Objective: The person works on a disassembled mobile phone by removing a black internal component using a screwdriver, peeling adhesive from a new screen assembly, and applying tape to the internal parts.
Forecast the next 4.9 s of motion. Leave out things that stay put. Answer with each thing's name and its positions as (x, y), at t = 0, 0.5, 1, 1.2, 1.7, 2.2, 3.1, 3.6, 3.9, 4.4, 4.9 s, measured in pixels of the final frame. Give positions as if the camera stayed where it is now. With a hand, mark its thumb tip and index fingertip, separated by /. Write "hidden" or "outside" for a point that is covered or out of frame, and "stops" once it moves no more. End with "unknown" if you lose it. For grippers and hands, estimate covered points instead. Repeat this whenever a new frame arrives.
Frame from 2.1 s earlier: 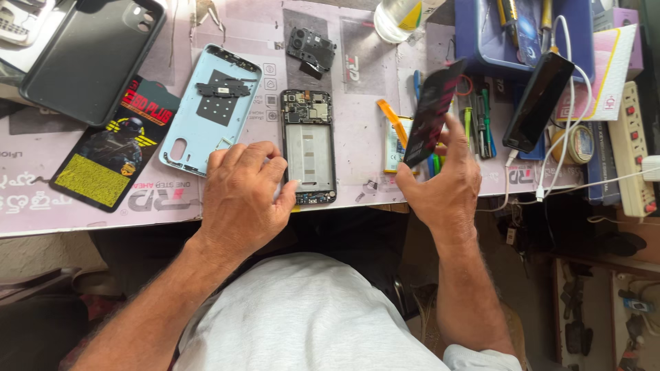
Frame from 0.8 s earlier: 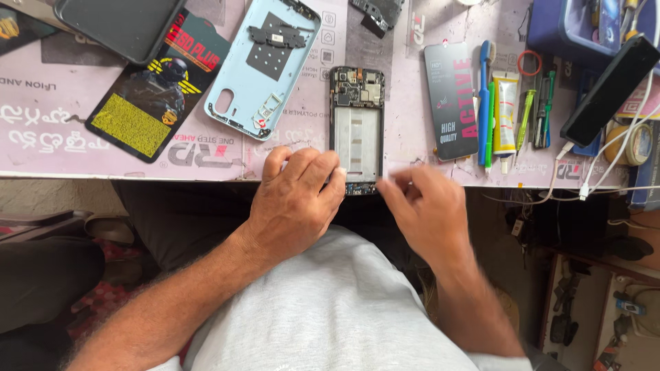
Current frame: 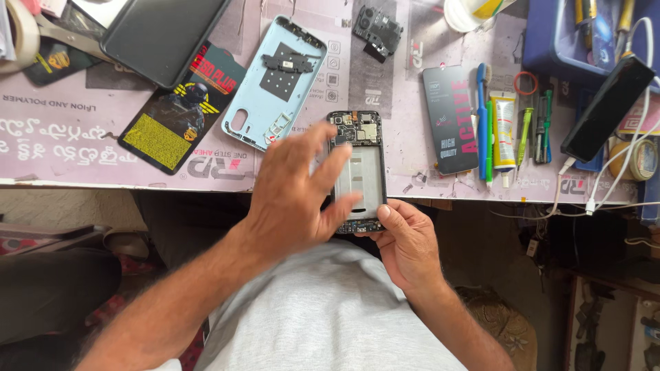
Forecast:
open phone chassis with exposed circuit board: (357, 172) (361, 173) (366, 178) (366, 174) (367, 169) (365, 154) (359, 151) (350, 151) stops
left hand: (358, 196)/(342, 150) (363, 140)/(354, 107) (372, 147)/(367, 115) (369, 144)/(364, 110) (356, 140)/(363, 117) (354, 172)/(346, 138) (352, 190)/(342, 163) (339, 176)/(333, 151) (292, 159)/(267, 189) (291, 164)/(273, 193) (292, 161)/(277, 189)
right hand: (387, 208)/(372, 205) (386, 210)/(373, 198) (399, 145)/(387, 141) (398, 141)/(389, 136) (401, 134)/(392, 132) (390, 120)/(384, 117) (373, 117)/(388, 102) (444, 125)/(452, 119) (386, 151)/(397, 142) (382, 153)/(400, 128) (376, 150)/(387, 148)

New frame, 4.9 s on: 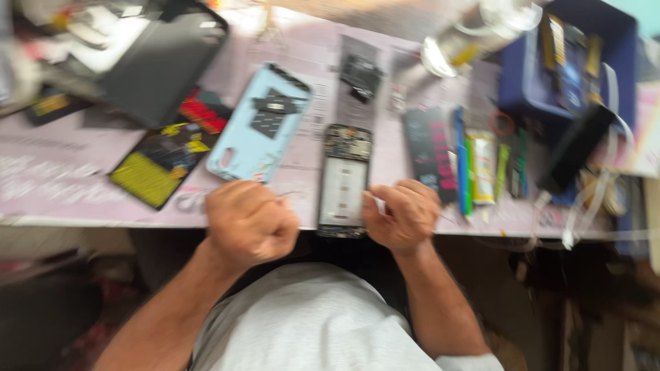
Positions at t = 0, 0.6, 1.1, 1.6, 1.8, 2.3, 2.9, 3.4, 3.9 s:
lime green precision screwdriver: (501, 171) (501, 171) (501, 171) (392, 131) (364, 95) (440, 90) (461, 111) (455, 109) (382, 83)
left hand: (285, 200)/(270, 228) (274, 184)/(261, 205) (282, 189)/(266, 213) (262, 184)/(239, 212) (256, 178)/(232, 204) (260, 170)/(239, 189) (263, 162)/(244, 181) (259, 169)/(243, 187) (261, 184)/(240, 209)
right hand: (367, 187)/(377, 186) (516, 182)/(524, 173) (514, 189)/(536, 170) (379, 139)/(395, 115) (362, 109)/(407, 49) (431, 88)/(509, 64) (461, 110)/(535, 104) (456, 106)/(516, 94) (368, 92)/(376, 67)

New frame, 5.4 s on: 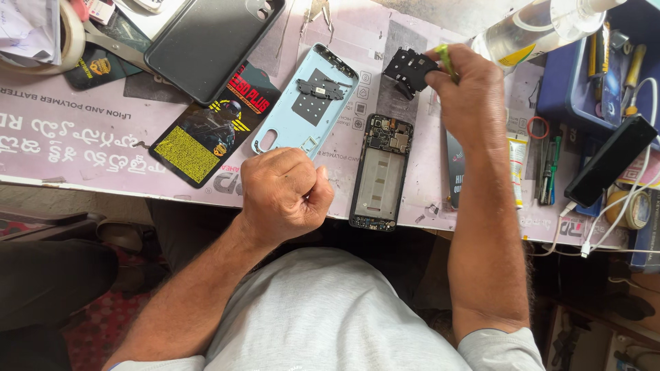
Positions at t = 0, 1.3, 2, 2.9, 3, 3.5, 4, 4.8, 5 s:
lime green precision screwdriver: (447, 63) (465, 115) (451, 117) (455, 113) (455, 114) (450, 114) (456, 120) (441, 119) (442, 119)
left hand: (321, 166)/(301, 196) (317, 147)/(302, 162) stops
right hand: (428, 79)/(429, 57) (471, 112)/(465, 110) (440, 112)/(441, 116) (452, 111)/(452, 110) (454, 111)/(453, 110) (442, 111)/(446, 109) (457, 117)/(458, 117) (433, 118)/(437, 112) (437, 115)/(438, 111)

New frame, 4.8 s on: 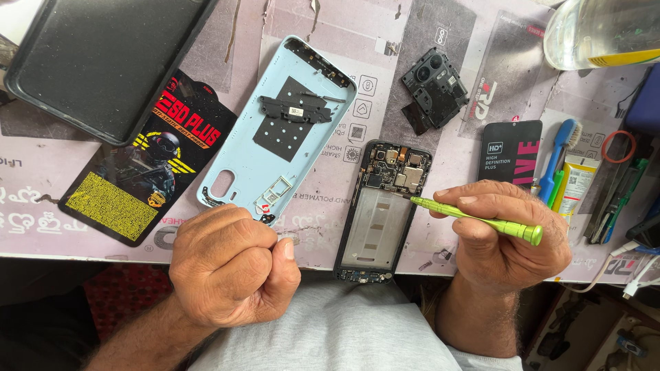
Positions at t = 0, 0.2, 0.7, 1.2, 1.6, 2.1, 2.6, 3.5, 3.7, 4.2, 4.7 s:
lime green precision screwdriver: (476, 218) (478, 220) (481, 224) (507, 223) (583, 185) (492, 101) (485, 86) (464, 79) (464, 74) (474, 74) (476, 75)
black plastic motherboard and camera cover: (434, 89) (434, 89) (434, 89) (434, 89) (434, 89) (454, 96) (451, 91) (438, 87) (438, 82) (444, 84) (444, 85)
left hand: (286, 236)/(262, 270) (286, 235)/(262, 271) (286, 238)/(259, 273) (290, 244)/(263, 283) (287, 237)/(260, 275) (296, 240)/(261, 286) (294, 245)/(257, 288) (288, 232)/(255, 275) (286, 229)/(257, 273) (280, 243)/(248, 284) (284, 243)/(255, 284)
right hand: (464, 220)/(474, 195) (470, 221)/(476, 195) (479, 232)/(478, 201) (548, 247)/(517, 211) (539, 184)/(550, 172) (447, 130)/(486, 82) (449, 127)/(491, 66) (441, 111)/(479, 48) (443, 107)/(476, 60) (447, 106)/(485, 57) (449, 111)/(482, 63)

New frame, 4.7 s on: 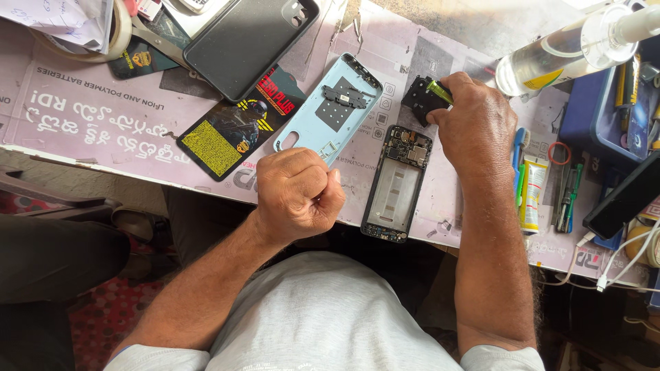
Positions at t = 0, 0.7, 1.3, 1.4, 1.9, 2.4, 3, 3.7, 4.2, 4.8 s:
lime green precision screwdriver: (441, 93) (493, 124) (452, 125) (451, 125) (449, 125) (470, 124) (449, 126) (447, 124) (448, 122) (473, 117)
black plastic motherboard and camera cover: (423, 99) (438, 141) (410, 143) (410, 144) (407, 145) (422, 144) (408, 143) (407, 143) (408, 141) (421, 138)
right hand: (428, 116)/(444, 86) (456, 140)/(458, 122) (426, 143)/(427, 127) (425, 143)/(426, 127) (424, 143)/(424, 126) (441, 140)/(440, 123) (424, 141)/(426, 126) (422, 139)/(425, 124) (423, 137)/(426, 123) (439, 136)/(441, 123)

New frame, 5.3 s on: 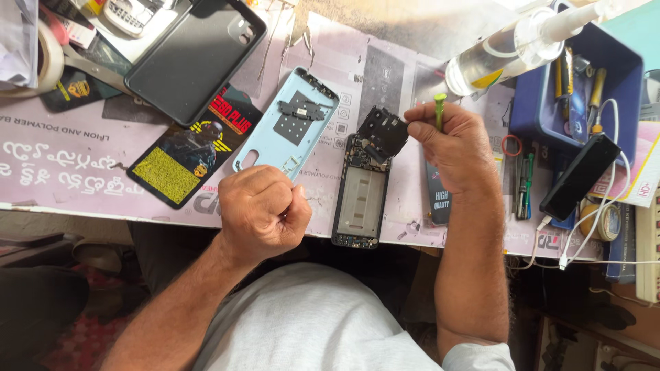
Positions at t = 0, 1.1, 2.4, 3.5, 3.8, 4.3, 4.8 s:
open phone chassis with exposed circuit board: (362, 192) (362, 192) (368, 207) (349, 206) (347, 207) (349, 207) (348, 214)
lime green precision screwdriver: (439, 111) (447, 144) (417, 159) (401, 178) (397, 182) stops
black plastic motherboard and camera cover: (383, 133) (379, 85) stops
left hand: (297, 183)/(276, 214) (297, 184)/(275, 215) (351, 264)/(347, 205) (328, 191)/(319, 154) (323, 193)/(315, 156) (323, 192)/(316, 156) (326, 198)/(319, 162)
right hand: (409, 128)/(409, 117) (420, 145)/(430, 133) (387, 175)/(389, 146) (378, 193)/(365, 166) (375, 196)/(361, 168) (369, 195)/(358, 168) (366, 201)/(359, 176)

